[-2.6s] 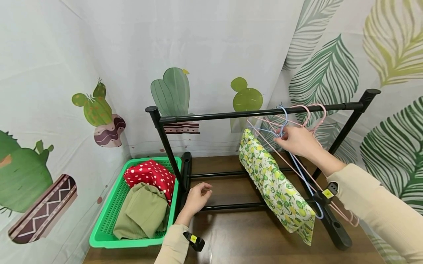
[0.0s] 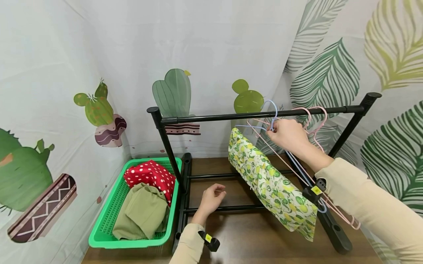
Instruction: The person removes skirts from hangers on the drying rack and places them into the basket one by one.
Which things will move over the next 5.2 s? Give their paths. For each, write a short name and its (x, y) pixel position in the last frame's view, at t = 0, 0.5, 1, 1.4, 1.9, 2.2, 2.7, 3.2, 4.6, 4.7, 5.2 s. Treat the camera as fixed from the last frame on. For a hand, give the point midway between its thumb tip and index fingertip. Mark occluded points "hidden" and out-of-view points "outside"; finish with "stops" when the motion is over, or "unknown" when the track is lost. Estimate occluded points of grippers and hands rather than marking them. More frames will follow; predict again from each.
lemon-print skirt: (271, 184) (265, 182) (257, 179) (252, 177) (247, 177) (246, 177) (245, 177) (247, 179) (243, 176) (242, 175) (236, 170)
blue wire hanger: (278, 148) (269, 147) (260, 145) (255, 145) (250, 145) (250, 145) (253, 145) (257, 146) (261, 148) stops
left hand: (227, 191) (229, 188) (229, 186) (229, 181) (228, 180) (230, 179) (228, 179) (225, 179) (216, 163) (215, 161) (206, 156)
right hand: (274, 135) (264, 132) (256, 133) (248, 131) (242, 132) (242, 132) (246, 131) (252, 135) (259, 137) stops

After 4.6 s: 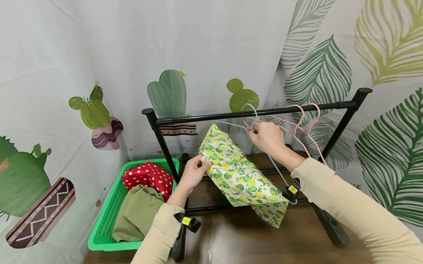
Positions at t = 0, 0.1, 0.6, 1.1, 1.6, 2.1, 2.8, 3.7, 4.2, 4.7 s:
lemon-print skirt: (240, 175) (239, 173) (233, 169) (226, 166) (223, 164) (220, 164) (220, 164) (216, 163) (212, 163) (208, 163)
left hand: (213, 162) (212, 160) (202, 155) (193, 153) (183, 151) (178, 153) (176, 149) (166, 149) (160, 146) (157, 141)

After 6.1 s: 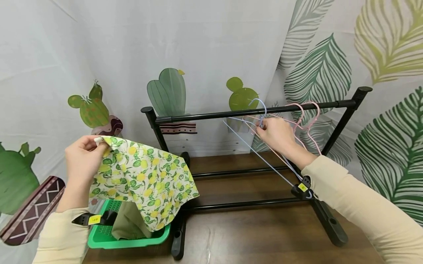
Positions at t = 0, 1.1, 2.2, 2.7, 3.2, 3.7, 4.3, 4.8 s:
lemon-print skirt: (145, 180) (119, 184) (144, 201) (149, 202) (149, 204) (147, 204) stops
blue wire hanger: (264, 144) (269, 140) (278, 137) (284, 137) (290, 138) (289, 141) (284, 146) (279, 150)
left hand: (106, 142) (61, 153) (119, 176) (144, 186) (158, 192) (154, 199) (149, 201) (149, 201)
right hand: (261, 130) (263, 124) (279, 122) (287, 122) (290, 125) (289, 128) (282, 131) (279, 135)

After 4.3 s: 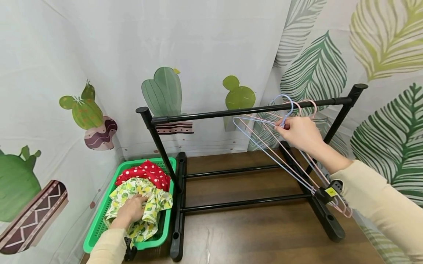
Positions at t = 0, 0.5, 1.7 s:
blue wire hanger: (282, 144) (276, 148) (274, 151)

